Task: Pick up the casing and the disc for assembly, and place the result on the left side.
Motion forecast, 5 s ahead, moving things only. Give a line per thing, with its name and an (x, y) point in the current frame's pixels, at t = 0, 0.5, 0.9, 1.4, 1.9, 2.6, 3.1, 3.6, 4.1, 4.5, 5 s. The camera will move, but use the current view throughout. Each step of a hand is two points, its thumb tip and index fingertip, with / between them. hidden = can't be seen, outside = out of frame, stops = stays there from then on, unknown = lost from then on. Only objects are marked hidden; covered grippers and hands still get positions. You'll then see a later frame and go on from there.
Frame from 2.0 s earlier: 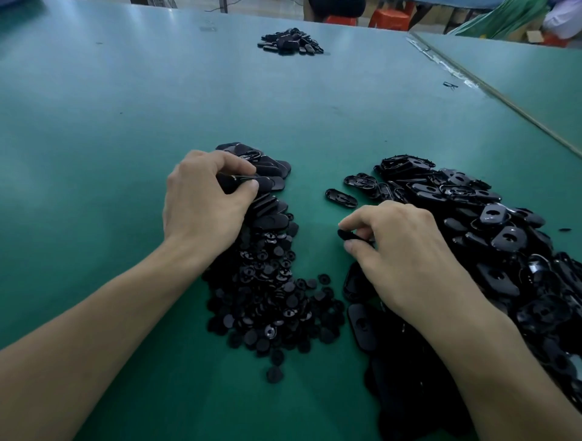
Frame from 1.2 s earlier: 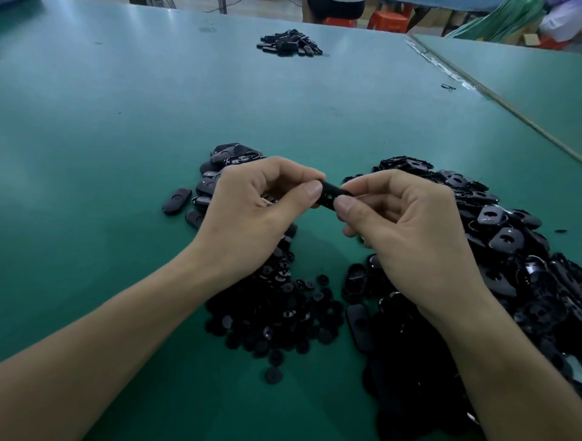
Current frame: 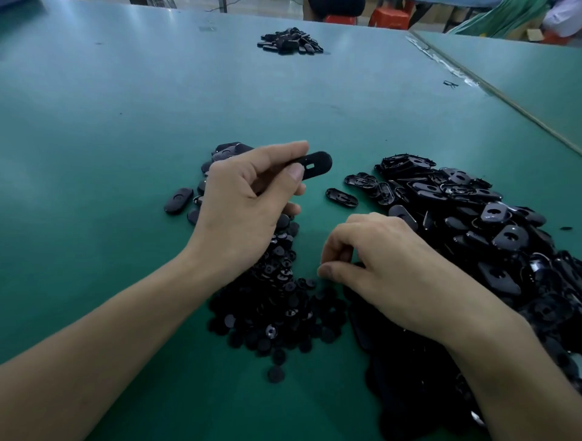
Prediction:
black oval plastic casing: (309, 166) (317, 187) (328, 193) (330, 194) (331, 195) (321, 195) (329, 197) (331, 195) (329, 194) (260, 150) (259, 181)
small black disc: (323, 276) (338, 197) (353, 195) (347, 190) (338, 193) hidden hidden hidden hidden hidden hidden
left hand: (299, 167)/(310, 145) (311, 184)/(321, 167) (319, 199)/(326, 180) (321, 203)/(329, 184) (330, 204)/(338, 183) (327, 200)/(328, 181) (331, 202)/(332, 179) (331, 205)/(334, 182) (329, 200)/(331, 184) (260, 148)/(261, 132) (256, 152)/(250, 151)
right hand: (310, 265)/(323, 268) (332, 201)/(342, 204) (341, 202)/(348, 175) (344, 194)/(343, 188) (337, 202)/(342, 196) (328, 206)/(319, 186) (334, 205)/(335, 186) (335, 202)/(336, 198) (335, 200)/(334, 196) (386, 198)/(370, 177) (356, 232)/(358, 220)

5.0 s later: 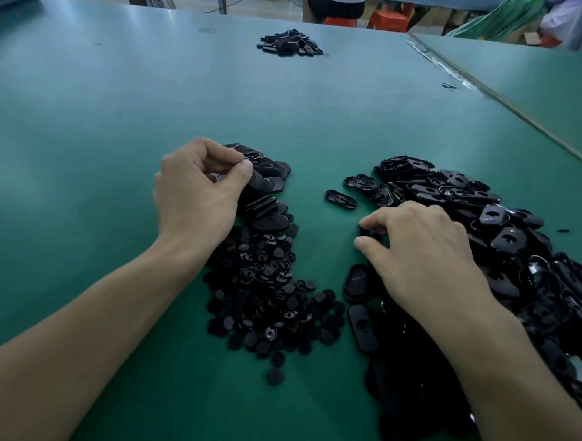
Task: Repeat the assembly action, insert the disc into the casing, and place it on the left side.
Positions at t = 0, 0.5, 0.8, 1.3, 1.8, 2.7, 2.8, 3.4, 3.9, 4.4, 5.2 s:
black oval plastic casing: (373, 233) (337, 208) (329, 204) (328, 195) (320, 172) (308, 179) (308, 181) (311, 185) (312, 190) (317, 198) (322, 202)
small black disc: hidden hidden hidden hidden (309, 287) (302, 285) (302, 285) (304, 282) (327, 214) (336, 207) (332, 203)
left hand: (254, 153)/(248, 151) (285, 171)/(285, 171) (315, 180)/(321, 181) (315, 184)/(316, 177) (323, 183)/(321, 183) (303, 183)/(307, 169) (303, 183)/(310, 170) (304, 186)/(311, 170) (306, 188)/(310, 172) (310, 202)/(318, 183) (328, 214)/(335, 194)
right hand: (354, 233)/(356, 221) (355, 200)/(334, 189) (343, 195)/(322, 181) (339, 198)/(338, 190) (332, 208)/(327, 202) (300, 285)/(302, 283) (299, 284)/(302, 282) (302, 278)/(307, 277) (330, 213)/(313, 208) (330, 209)/(332, 203) (331, 208)/(333, 205)

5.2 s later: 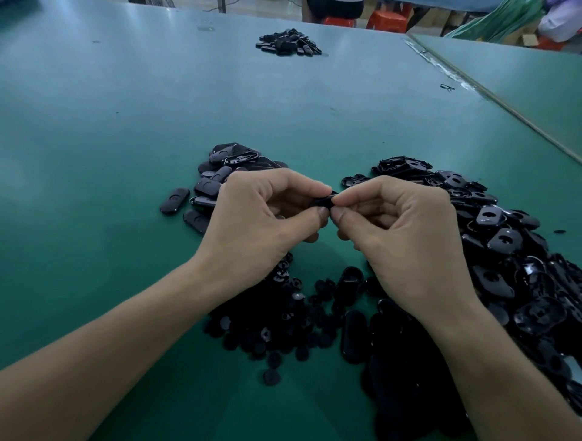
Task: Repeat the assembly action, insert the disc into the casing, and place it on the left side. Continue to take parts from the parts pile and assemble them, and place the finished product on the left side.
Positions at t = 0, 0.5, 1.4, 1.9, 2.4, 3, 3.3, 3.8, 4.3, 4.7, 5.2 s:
black oval plastic casing: (321, 202) (314, 202) (327, 202) (322, 207) (323, 204) (307, 187) (251, 167) (254, 177) hidden hidden hidden
black oval plastic casing: (338, 200) (338, 200) (338, 200) (338, 200) (338, 200) (338, 200) (337, 199) (331, 221) (342, 202) (329, 190) (317, 194)
left hand: (326, 214)/(334, 194) (321, 208)/(324, 192) (328, 209)/(323, 175) (323, 212)/(320, 190) (321, 213)/(322, 196) (311, 183)/(300, 173) (264, 158)/(259, 152) (252, 158)/(245, 160) (293, 179)/(287, 184) (323, 200)/(315, 193) (318, 185)/(318, 178)
right hand: (330, 208)/(332, 205) (323, 212)/(318, 201) (332, 210)/(334, 208) (326, 214)/(329, 213) (328, 211)/(329, 209) (338, 198)/(333, 183) (332, 224)/(320, 200) (320, 227)/(305, 203) (347, 207)/(316, 187) (330, 190)/(332, 168) (323, 187)/(340, 187)

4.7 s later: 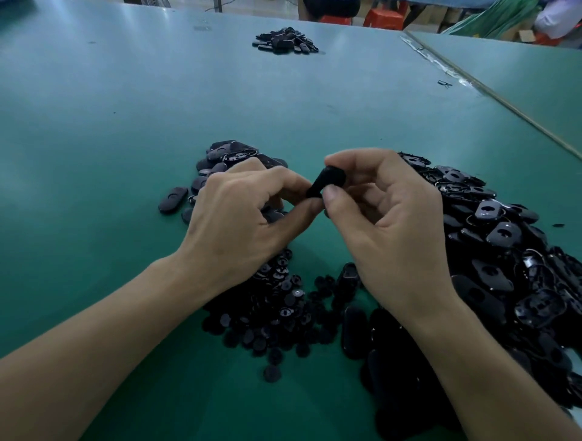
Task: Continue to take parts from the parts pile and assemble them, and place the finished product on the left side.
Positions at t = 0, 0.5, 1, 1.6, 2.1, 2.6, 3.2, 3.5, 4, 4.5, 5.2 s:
black oval plastic casing: (326, 183) (314, 188) (317, 168) (302, 172) (299, 170) (285, 160) (285, 164) (286, 169) (296, 178) (310, 182) (315, 193)
small black disc: hidden hidden hidden hidden (290, 257) (289, 258) (291, 236) (305, 227) (310, 212) (323, 201) (325, 193)
left hand: (320, 194)/(313, 188) (315, 179)/(315, 172) (332, 184)/(319, 182) (312, 181)/(286, 179) (290, 162)/(292, 154) (274, 150)/(278, 141) (277, 148)/(279, 146) (280, 153)/(282, 149) (293, 166)/(300, 162) (303, 173)/(307, 164) (318, 191)/(324, 173)
right hand: (327, 184)/(329, 161) (320, 181)/(337, 181) (336, 171)/(340, 163) (275, 280)/(286, 264) (287, 262)/(292, 262) (290, 262)/(285, 259) (296, 237)/(287, 234) (303, 232)/(285, 225) (308, 217)/(299, 201) (320, 204)/(314, 197) (330, 194)/(322, 189)

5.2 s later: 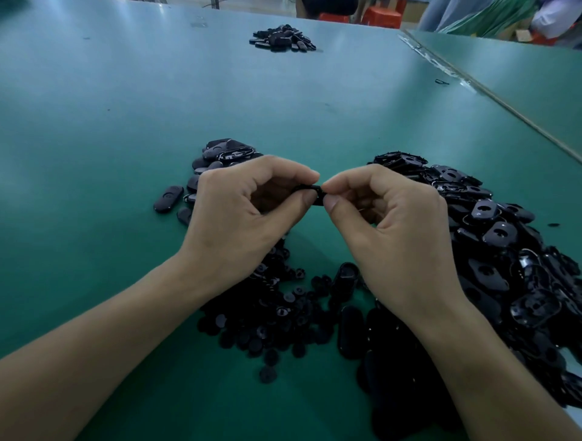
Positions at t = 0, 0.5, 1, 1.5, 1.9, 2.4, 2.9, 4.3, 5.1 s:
black oval plastic casing: (311, 194) (308, 189) (306, 189) (300, 187) (290, 188) (303, 188) (312, 189) (308, 191) (244, 168)
left hand: (314, 191)/(320, 174) (314, 195)/(320, 174) (312, 192)/(319, 173) (311, 189)/(315, 172) (308, 190)/(308, 176) (309, 193)/(315, 173) (312, 195)/(317, 171) (305, 187)/(304, 168) (246, 156)/(236, 154)
right hand: (327, 194)/(319, 189) (318, 197)/(314, 193) (318, 194)/(318, 189) (321, 195)/(309, 177) (313, 204)/(300, 179) (317, 197)/(308, 178) (319, 196)/(314, 185) (335, 193)/(322, 181) (316, 241)/(329, 199)

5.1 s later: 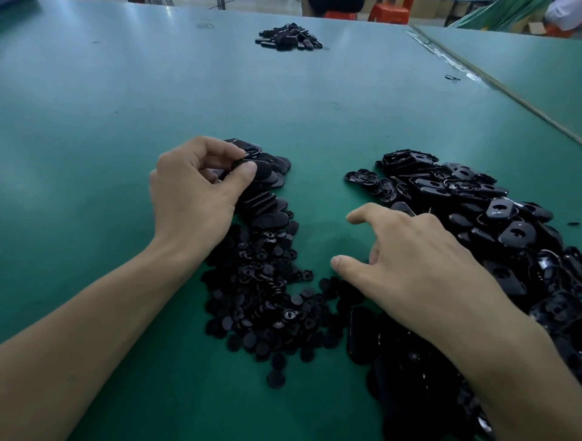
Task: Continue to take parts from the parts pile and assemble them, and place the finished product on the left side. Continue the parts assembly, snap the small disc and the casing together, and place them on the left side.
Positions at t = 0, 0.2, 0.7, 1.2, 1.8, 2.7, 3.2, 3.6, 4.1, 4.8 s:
black oval plastic casing: (357, 278) (357, 277) (359, 274) (362, 256) (372, 236) (332, 192) (329, 189) (328, 189) (324, 187) (318, 221)
black oval plastic casing: hidden hidden hidden hidden hidden hidden hidden hidden (403, 222) (385, 233)
left hand: (255, 157)/(245, 155) (249, 156)/(241, 152) (252, 153)/(247, 158) (260, 157)/(256, 163) (267, 157)/(268, 161) (318, 172)/(328, 164) (312, 185)/(323, 162) (307, 182)/(321, 166) (314, 194)/(319, 178) (319, 219)/(325, 200)
right hand: (327, 244)/(340, 200) (336, 244)/(339, 211) (326, 259)/(350, 238) (338, 252)/(351, 239) (374, 230)/(357, 212) (335, 184)/(341, 178) (348, 185)/(334, 180) (352, 186)/(335, 180) (383, 213)/(372, 198) (391, 223)/(376, 209)

